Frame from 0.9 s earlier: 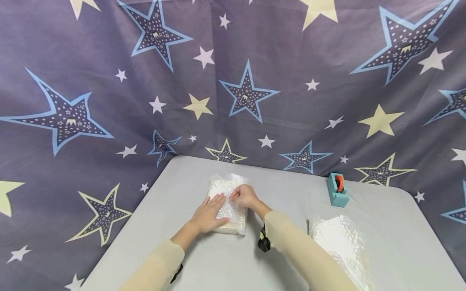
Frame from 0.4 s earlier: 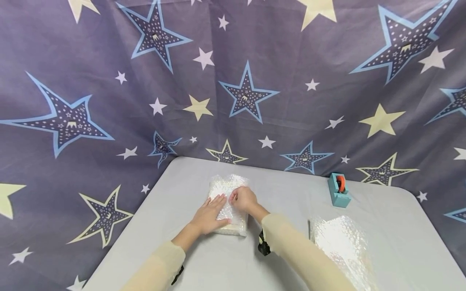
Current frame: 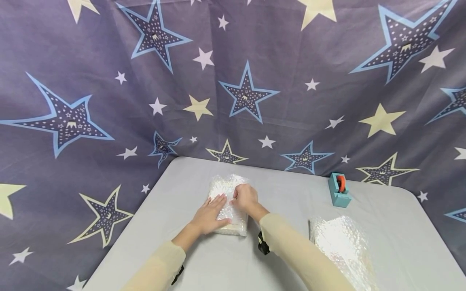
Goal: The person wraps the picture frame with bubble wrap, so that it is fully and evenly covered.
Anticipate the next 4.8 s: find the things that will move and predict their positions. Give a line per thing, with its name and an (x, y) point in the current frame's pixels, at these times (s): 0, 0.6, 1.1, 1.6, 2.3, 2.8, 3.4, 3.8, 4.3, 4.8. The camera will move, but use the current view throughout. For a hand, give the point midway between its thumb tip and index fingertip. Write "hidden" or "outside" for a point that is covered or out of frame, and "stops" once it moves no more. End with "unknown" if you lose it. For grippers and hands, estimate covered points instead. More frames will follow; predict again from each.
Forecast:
bubble-wrapped picture frame: (228, 207) (228, 206) (228, 206) (229, 205) (229, 205) (230, 205) (229, 206) (227, 206) (227, 205) (235, 199)
right hand: (229, 201) (236, 198) (241, 193) (236, 203) (237, 203) (234, 206) (236, 202) (247, 198) (244, 205) (254, 199)

